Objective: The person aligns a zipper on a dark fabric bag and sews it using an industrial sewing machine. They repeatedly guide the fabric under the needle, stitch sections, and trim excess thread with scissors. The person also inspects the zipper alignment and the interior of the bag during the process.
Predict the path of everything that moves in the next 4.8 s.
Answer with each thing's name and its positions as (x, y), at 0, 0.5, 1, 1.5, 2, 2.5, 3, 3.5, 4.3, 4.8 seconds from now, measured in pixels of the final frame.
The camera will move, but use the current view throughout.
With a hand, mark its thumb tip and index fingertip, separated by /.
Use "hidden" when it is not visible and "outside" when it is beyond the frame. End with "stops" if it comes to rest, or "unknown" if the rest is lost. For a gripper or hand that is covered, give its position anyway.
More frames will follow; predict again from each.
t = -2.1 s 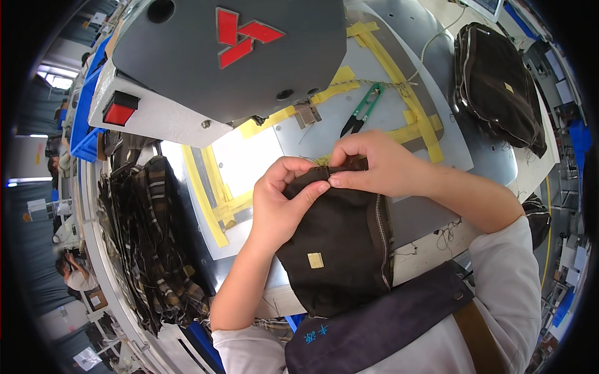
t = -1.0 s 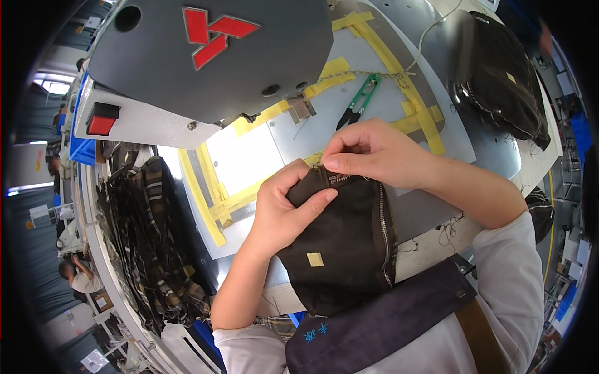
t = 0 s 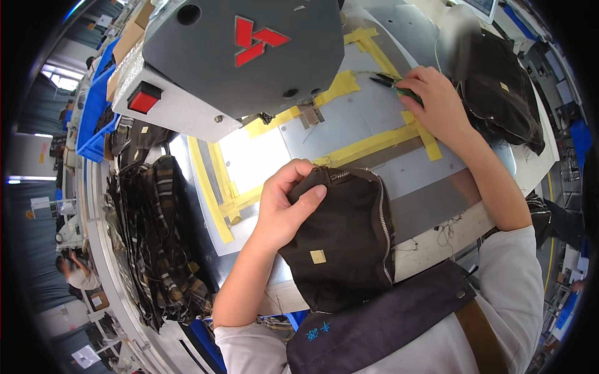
dark zippered fabric bag with a yellow label: (339, 239) (323, 204) (331, 202) (366, 220) (366, 214) (369, 213) (368, 215) (364, 217) (367, 213) (370, 222)
left hand: (322, 189)/(318, 183) (244, 174)/(225, 172) (300, 184)/(289, 166) (325, 162)/(319, 151) (325, 162)/(318, 154) (322, 163)/(319, 156) (321, 164)/(320, 161) (313, 162)/(312, 158) (320, 164)/(318, 154) (333, 179)/(336, 170)
right hand: (401, 103)/(396, 92) (367, 204)/(357, 177) (365, 149)/(359, 142) (341, 153)/(340, 145) (335, 143)/(336, 143) (338, 151)/(339, 145) (335, 160)/(332, 150) (343, 168)/(337, 161) (343, 162)/(335, 159) (344, 160)/(348, 156)

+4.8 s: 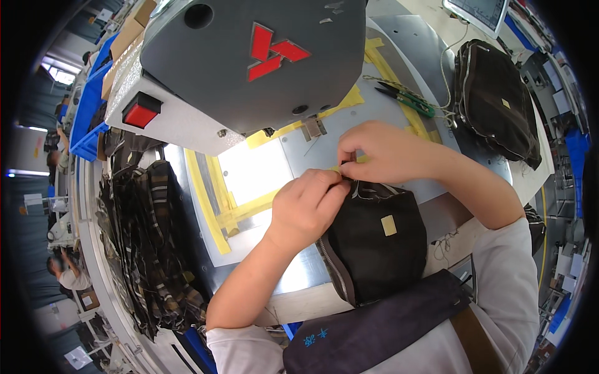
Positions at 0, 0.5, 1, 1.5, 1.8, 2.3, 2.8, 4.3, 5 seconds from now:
left hand: (336, 192)/(341, 185) (338, 194)/(345, 185) (330, 186)/(326, 176) (330, 190)/(328, 182) (329, 195)/(332, 185) (327, 187)/(330, 181) (331, 184)/(331, 177) (333, 190)/(331, 185) (330, 178)/(330, 173)
right hand: (348, 173)/(352, 169) (351, 171)/(353, 169) (357, 185)/(353, 179) (358, 189)/(353, 182) (353, 182)/(357, 175) (352, 185)/(353, 179) (352, 186)/(351, 179) (352, 189)/(351, 181) (356, 167)/(347, 152)

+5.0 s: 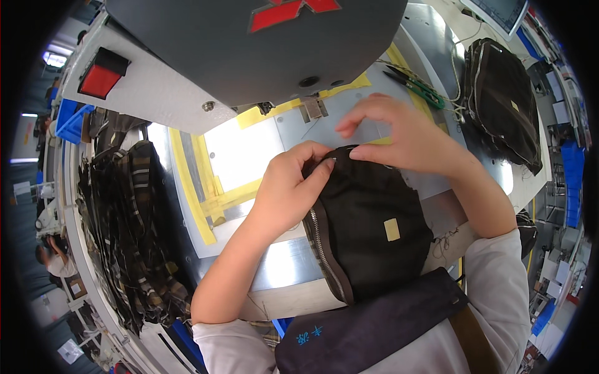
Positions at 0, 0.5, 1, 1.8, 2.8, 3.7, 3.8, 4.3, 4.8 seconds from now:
left hand: (328, 165)/(327, 160) (327, 160)/(326, 160) (335, 166)/(331, 161) (327, 176)/(334, 165) (332, 174)/(332, 168) (325, 180)/(334, 171) (325, 179)/(333, 171) (331, 186)/(338, 179) (343, 181)/(340, 174)
right hand: (358, 154)/(349, 137) (359, 161)/(356, 155) (349, 155)/(354, 146) (356, 177)/(356, 177) (363, 179)/(358, 177) (349, 190)/(355, 169) (352, 185)/(357, 167) (365, 182)/(367, 173) (359, 181)/(366, 174)

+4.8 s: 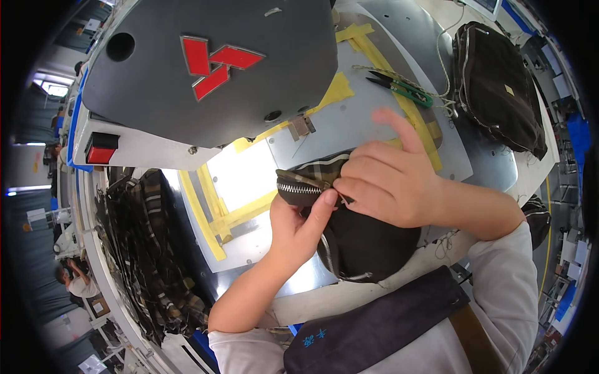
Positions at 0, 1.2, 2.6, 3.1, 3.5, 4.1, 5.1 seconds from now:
left hand: (334, 195)/(332, 187) (330, 191)/(322, 179) (318, 185)/(327, 179) (320, 185)/(322, 179) (322, 179)/(317, 179) (327, 188)/(321, 188) (331, 184)/(323, 183)
right hand: (349, 193)/(352, 186) (340, 186)/(345, 178) (344, 167)/(347, 162) (344, 175)/(343, 171) (343, 179)/(341, 178) (357, 201)/(350, 195) (351, 189)/(351, 185)

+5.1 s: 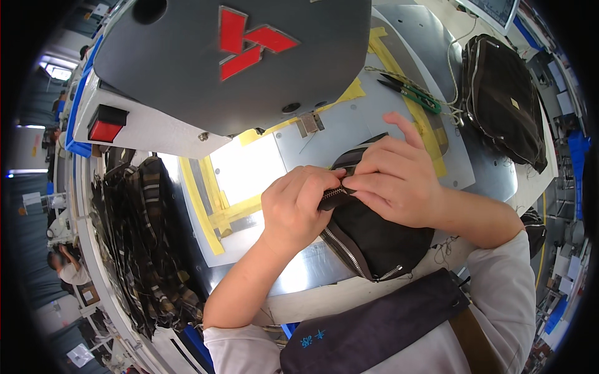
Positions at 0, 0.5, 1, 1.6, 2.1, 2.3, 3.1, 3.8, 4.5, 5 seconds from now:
dark zippered fabric bag with a yellow label: (376, 223) (377, 227) (379, 229) (377, 224) (379, 229) (380, 232) (375, 230) (368, 228) (367, 229) (375, 235)
left hand: (337, 183)/(331, 180) (339, 188)/(338, 179) (334, 188)/(338, 181) (325, 189)/(327, 185) (336, 197)/(331, 198) (335, 200)/(331, 204) (334, 217)/(330, 233) (335, 220)/(329, 236) (332, 224)/(331, 235) (336, 207)/(332, 204)
right hand: (358, 188)/(358, 185) (363, 203)/(356, 198) (361, 201)/(354, 198) (361, 188)/(354, 192) (364, 201)/(359, 202) (366, 205)/(364, 208) (373, 205)/(372, 207) (371, 219)/(369, 225) (367, 218)/(373, 224) (363, 206)/(362, 207)

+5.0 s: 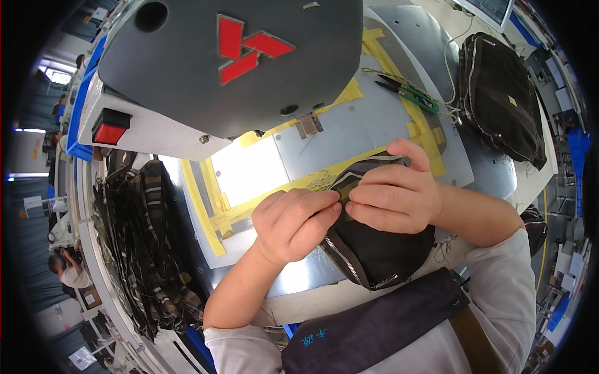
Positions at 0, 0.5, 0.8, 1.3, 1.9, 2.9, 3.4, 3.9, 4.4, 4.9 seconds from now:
left hand: (335, 207)/(331, 204) (337, 201)/(331, 198) (336, 198)/(330, 201) (333, 206)/(333, 198) (333, 211)/(342, 197) (348, 206)/(349, 199) (337, 210)/(337, 200) (338, 206)/(332, 203) (334, 205)/(334, 195) (338, 205)/(335, 196)
right hand: (362, 206)/(361, 207) (364, 199)/(365, 202) (361, 201)/(368, 208) (361, 205)/(369, 209) (354, 190)/(359, 183) (356, 196)/(364, 193) (366, 210)/(368, 207) (369, 216)/(367, 215) (364, 198)/(362, 194) (360, 200)/(361, 193)

